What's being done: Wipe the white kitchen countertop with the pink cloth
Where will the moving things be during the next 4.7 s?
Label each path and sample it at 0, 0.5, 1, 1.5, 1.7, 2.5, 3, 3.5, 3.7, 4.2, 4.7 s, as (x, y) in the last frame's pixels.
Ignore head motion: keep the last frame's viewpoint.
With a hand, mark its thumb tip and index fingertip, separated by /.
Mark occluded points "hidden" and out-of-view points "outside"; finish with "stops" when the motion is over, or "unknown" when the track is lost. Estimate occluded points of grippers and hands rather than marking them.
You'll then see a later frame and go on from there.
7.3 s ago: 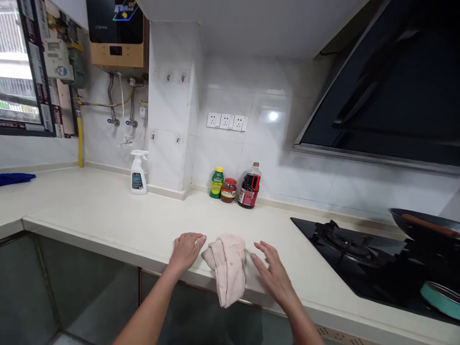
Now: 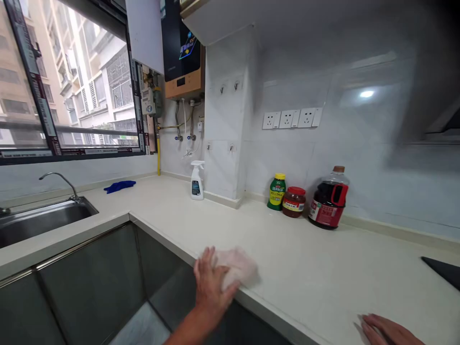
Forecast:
pink cloth: (236, 266) (216, 237) (348, 337) (230, 265) (218, 257) outside (241, 280) (323, 331) outside (253, 291) (196, 251)
left hand: (232, 278)/(226, 269) (222, 246)/(214, 231) outside/(352, 330) (229, 275)/(228, 258) (220, 264)/(217, 252) outside (225, 292)/(239, 274) outside/(321, 319) outside (246, 312)/(250, 280) (190, 269)/(195, 244)

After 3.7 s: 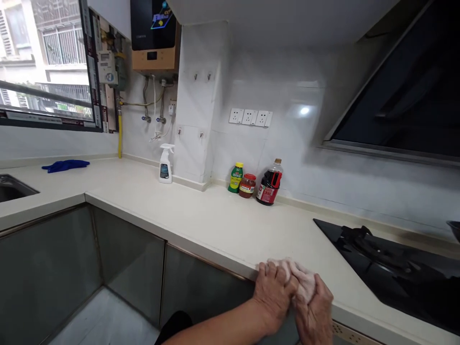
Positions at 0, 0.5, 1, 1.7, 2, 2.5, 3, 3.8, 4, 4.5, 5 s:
pink cloth: (297, 280) (210, 249) (163, 227) (263, 268) (250, 268) (246, 266) (386, 326) (288, 280) (348, 307) outside outside
left hand: (289, 297)/(292, 276) (204, 266)/(209, 242) (156, 242)/(163, 220) (261, 297)/(270, 269) (217, 235)/(220, 229) (213, 228)/(211, 226) (214, 229)/(212, 228) stops
right hand: (296, 294)/(313, 273) (287, 293)/(288, 275) (288, 291)/(286, 275) (256, 278)/(259, 261) (237, 270)/(240, 250) (240, 275)/(243, 254) (373, 326)/(387, 306) (293, 288)/(292, 277) (360, 311)/(357, 300) (423, 338)/outside outside

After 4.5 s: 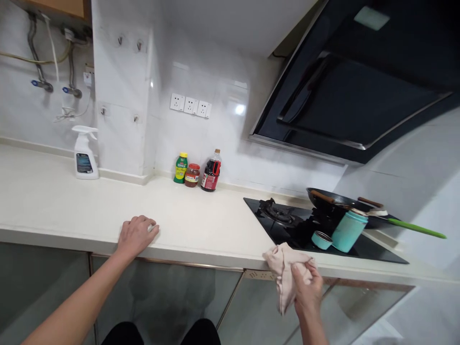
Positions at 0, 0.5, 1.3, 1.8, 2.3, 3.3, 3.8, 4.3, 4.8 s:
pink cloth: (287, 272) (308, 289) (255, 248) (225, 246) (186, 247) (250, 235) (184, 227) (237, 238) (231, 207)
right hand: (294, 264)/(305, 265) (321, 279)/(330, 279) (261, 246)/(259, 243) (227, 252)/(226, 238) (196, 269)/(194, 245) (252, 231)/(251, 228) (178, 227)/(180, 218) (236, 235)/(235, 229) (228, 207)/(227, 207)

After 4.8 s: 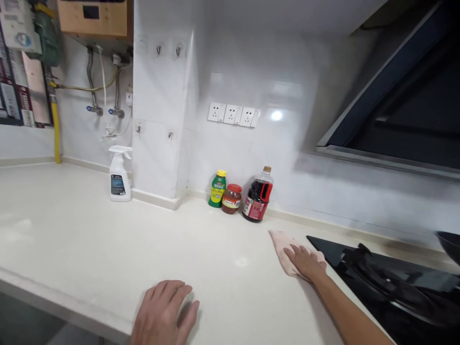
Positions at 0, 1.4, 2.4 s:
pink cloth: (292, 252) (300, 291) (339, 326)
right hand: (289, 253)/(285, 249) (301, 309)/(295, 289) (344, 343)/(334, 322)

